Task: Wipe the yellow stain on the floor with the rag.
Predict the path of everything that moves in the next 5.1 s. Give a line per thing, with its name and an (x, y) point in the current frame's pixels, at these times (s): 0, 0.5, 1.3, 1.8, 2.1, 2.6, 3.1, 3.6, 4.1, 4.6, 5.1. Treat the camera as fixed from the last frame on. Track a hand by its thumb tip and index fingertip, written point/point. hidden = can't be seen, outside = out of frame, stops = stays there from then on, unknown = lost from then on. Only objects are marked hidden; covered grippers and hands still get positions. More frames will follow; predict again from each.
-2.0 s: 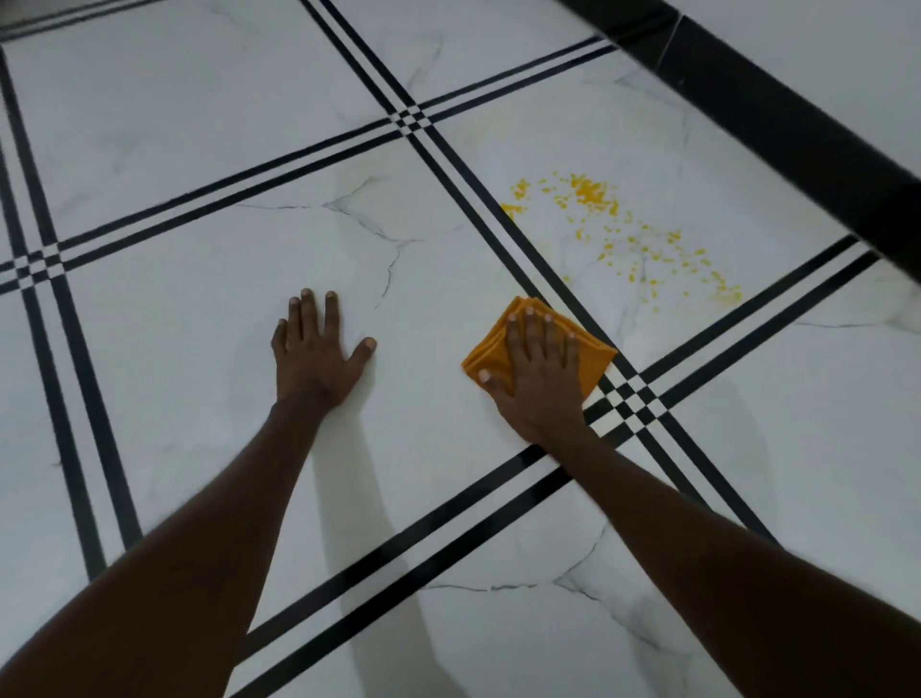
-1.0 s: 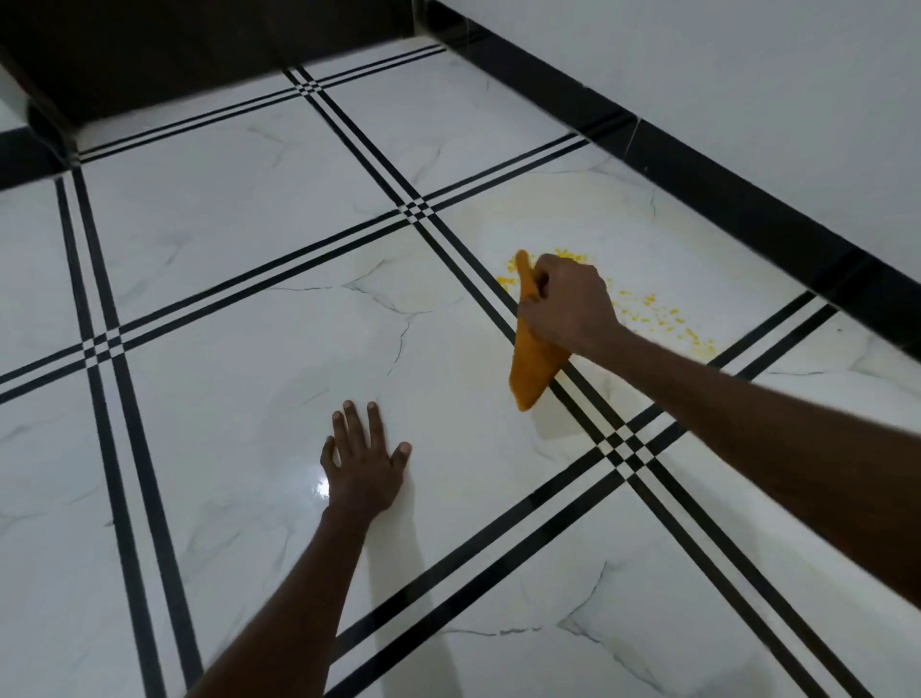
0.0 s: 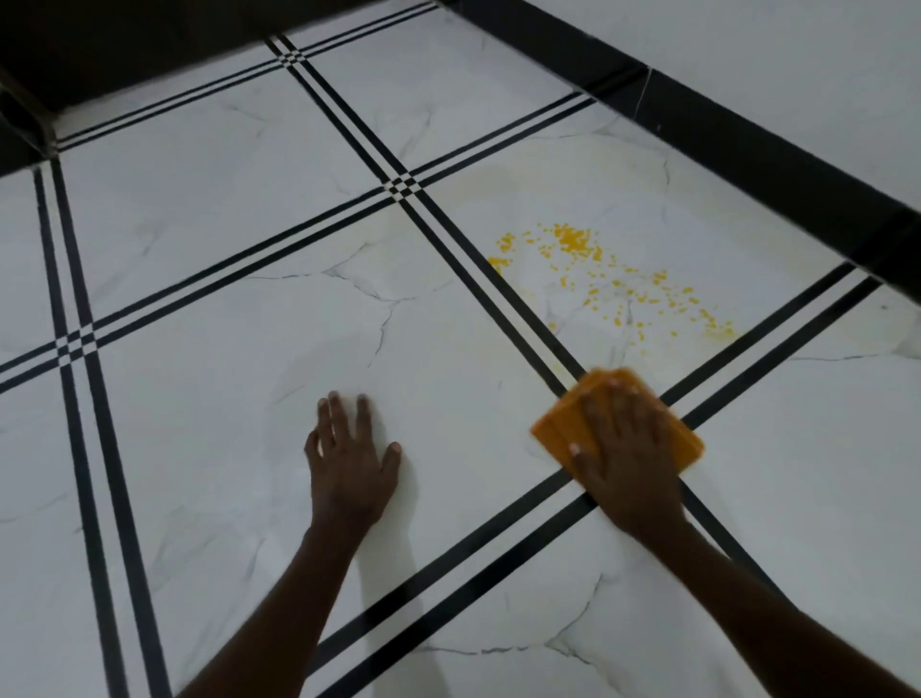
orange rag: (616, 430) (612, 422) (714, 375) (775, 394) (615, 315) (655, 284) (674, 283) (664, 276) (617, 290) (549, 297) (508, 292)
left hand: (394, 444)/(360, 403) (451, 445)/(425, 391) (456, 399)/(436, 343) (505, 402)/(480, 322) (499, 410)/(480, 324) (440, 389)/(399, 294) (445, 384)/(398, 294) stops
right hand: (575, 444)/(590, 393) (572, 432)/(597, 383) (667, 358)/(721, 343) (723, 378)/(770, 362) (575, 318)/(608, 292) (605, 278)/(643, 263) (627, 269)/(671, 255) (618, 266)/(661, 251) (574, 294)/(602, 268) (507, 310)/(526, 271) (469, 307)/(486, 270)

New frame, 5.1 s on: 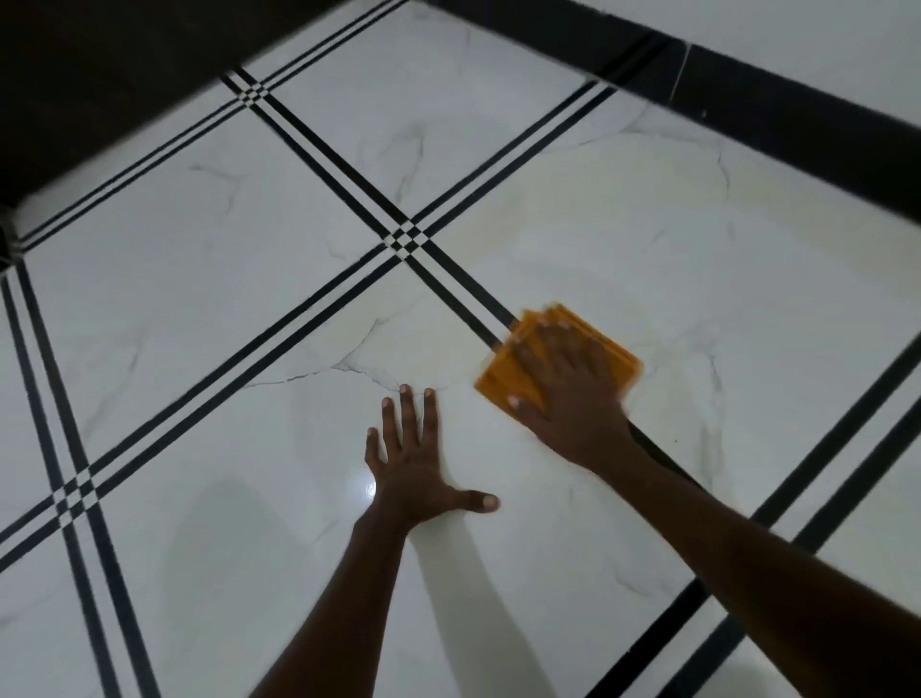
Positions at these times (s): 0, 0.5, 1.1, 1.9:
orange rag: (558, 367) (512, 316) (554, 366) (568, 374)
left hand: (503, 499)/(422, 387) (501, 497)/(422, 386) (497, 495)/(419, 387) (447, 444)/(429, 452)
right hand: (514, 393)/(526, 339) (466, 342)/(482, 297) (502, 400)/(526, 342) (600, 354)/(594, 362)

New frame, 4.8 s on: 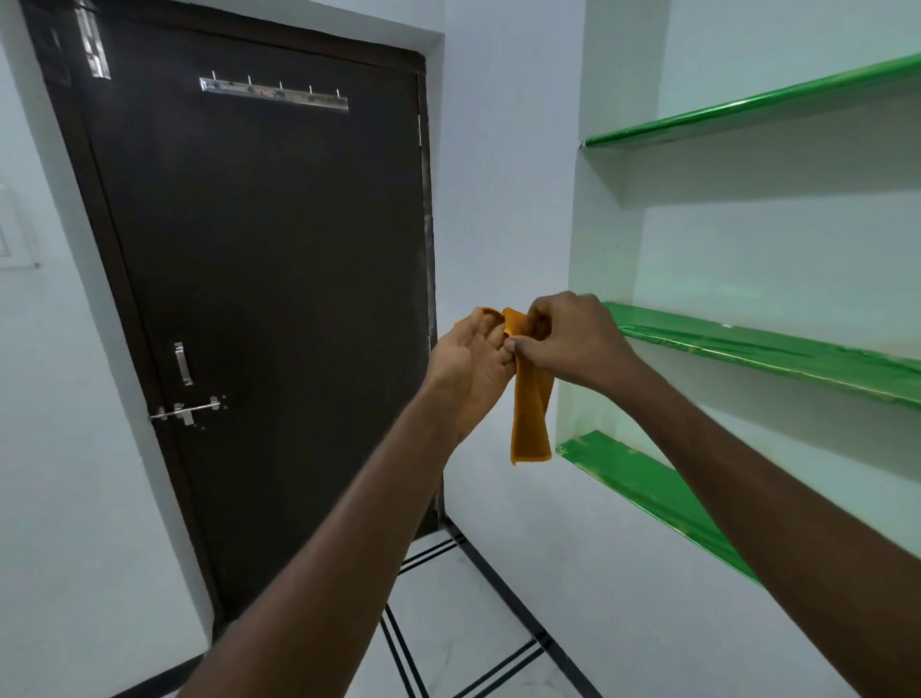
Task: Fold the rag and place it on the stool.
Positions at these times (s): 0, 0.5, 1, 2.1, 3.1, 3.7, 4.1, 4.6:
orange rag: (531, 389) (539, 399) (557, 408) (567, 375) (570, 353) (573, 345) (577, 419) (612, 458)
left hand: (475, 314)/(515, 315) (525, 334)/(502, 319) (552, 330)/(545, 319) (464, 306)/(466, 294) (453, 290)/(451, 281) (438, 282)/(445, 291) (506, 346)/(504, 350) (631, 390)/(617, 386)
right hand: (509, 336)/(526, 334) (552, 322)/(550, 331) (579, 328)/(579, 336) (679, 320)/(679, 302) (694, 294)/(704, 280) (714, 296)/(715, 309) (662, 372)/(661, 372) (686, 345)/(628, 385)

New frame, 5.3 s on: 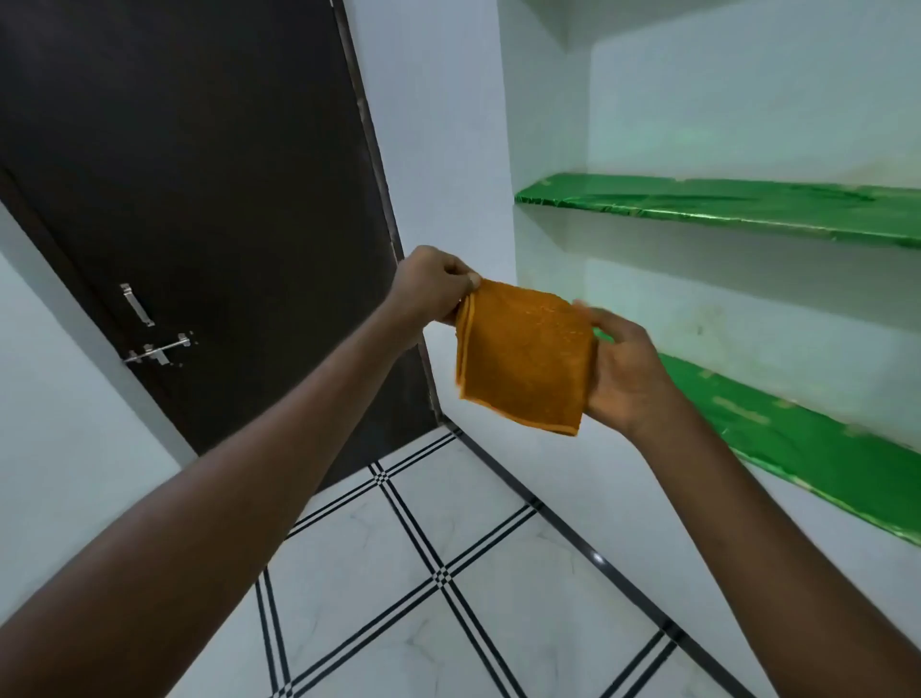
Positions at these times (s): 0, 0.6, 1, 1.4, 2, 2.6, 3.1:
orange rag: (525, 355) (670, 539) hidden hidden hidden hidden hidden
left hand: (474, 276)/(474, 281) (550, 441)/(571, 456) outside unknown
right hand: (573, 306)/(538, 319) (687, 513)/(697, 497) unknown

